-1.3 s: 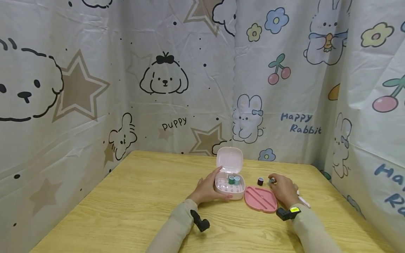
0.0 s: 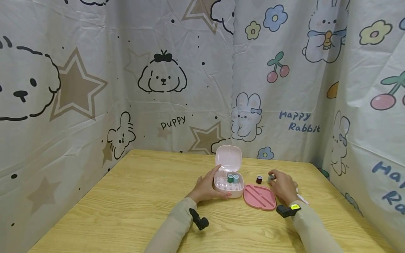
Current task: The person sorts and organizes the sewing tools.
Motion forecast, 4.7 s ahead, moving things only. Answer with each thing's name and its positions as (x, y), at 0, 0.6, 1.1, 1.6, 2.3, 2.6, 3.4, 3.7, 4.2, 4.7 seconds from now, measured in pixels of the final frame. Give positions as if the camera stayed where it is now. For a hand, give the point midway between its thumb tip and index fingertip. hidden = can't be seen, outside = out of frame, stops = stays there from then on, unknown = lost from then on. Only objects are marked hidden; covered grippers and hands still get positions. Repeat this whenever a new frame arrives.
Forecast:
gray thread spool: (271, 178) (269, 174) (265, 171) (260, 170) (251, 168) (244, 168) (229, 170) (225, 171) (225, 175) (226, 176)
right hand: (266, 175) (265, 171) (260, 169) (256, 168) (247, 167) (241, 166) (226, 168) (223, 170) (222, 173) (222, 175)

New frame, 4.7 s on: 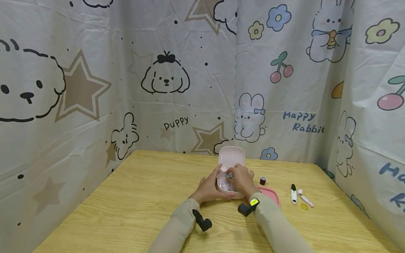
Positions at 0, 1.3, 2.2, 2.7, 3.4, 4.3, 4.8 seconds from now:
right hand: (226, 175) (226, 176) (230, 172) (237, 169) (254, 172) (259, 178) (259, 178)

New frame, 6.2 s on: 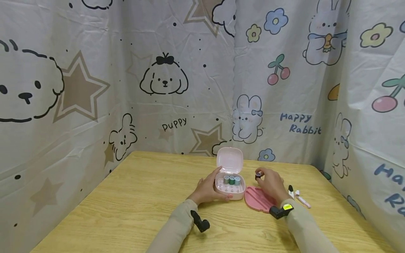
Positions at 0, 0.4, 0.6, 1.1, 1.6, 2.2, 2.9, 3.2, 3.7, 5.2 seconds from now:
dark maroon thread spool: (258, 176) (254, 172) (251, 171) (240, 170) (228, 172) (222, 173) (221, 177) stops
right hand: (254, 174) (250, 170) (247, 169) (237, 169) (226, 171) (219, 172) (218, 175) (218, 175) stops

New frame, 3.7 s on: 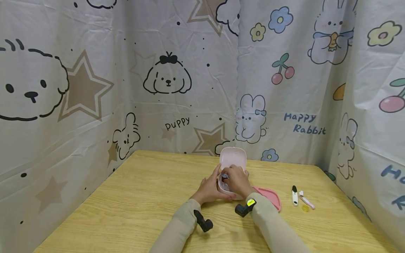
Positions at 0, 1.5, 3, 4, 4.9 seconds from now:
right hand: (221, 176) (224, 177) (248, 180) (257, 195) (259, 195)

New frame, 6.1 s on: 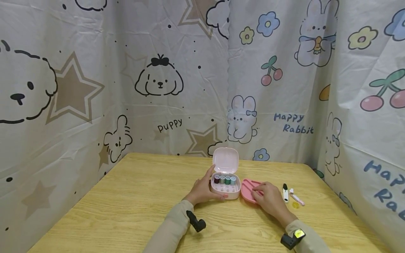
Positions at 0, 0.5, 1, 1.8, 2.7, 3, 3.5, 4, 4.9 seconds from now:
pink divided tray: (253, 192) (253, 189) (254, 187) (241, 184) (229, 181) (227, 181) stops
right hand: (250, 189) (251, 187) (251, 185) (238, 183) (227, 180) (225, 179) (222, 180) stops

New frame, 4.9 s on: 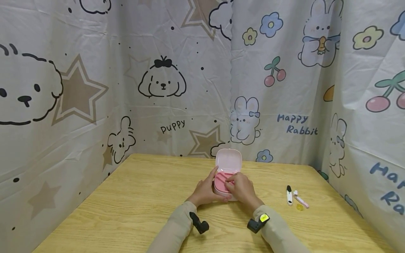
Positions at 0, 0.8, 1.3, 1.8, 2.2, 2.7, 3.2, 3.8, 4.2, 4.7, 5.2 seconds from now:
right hand: (224, 182) (224, 182) (224, 183) (224, 183) (224, 182) (228, 180) (240, 174) (263, 172) (277, 172) (290, 176) (292, 189)

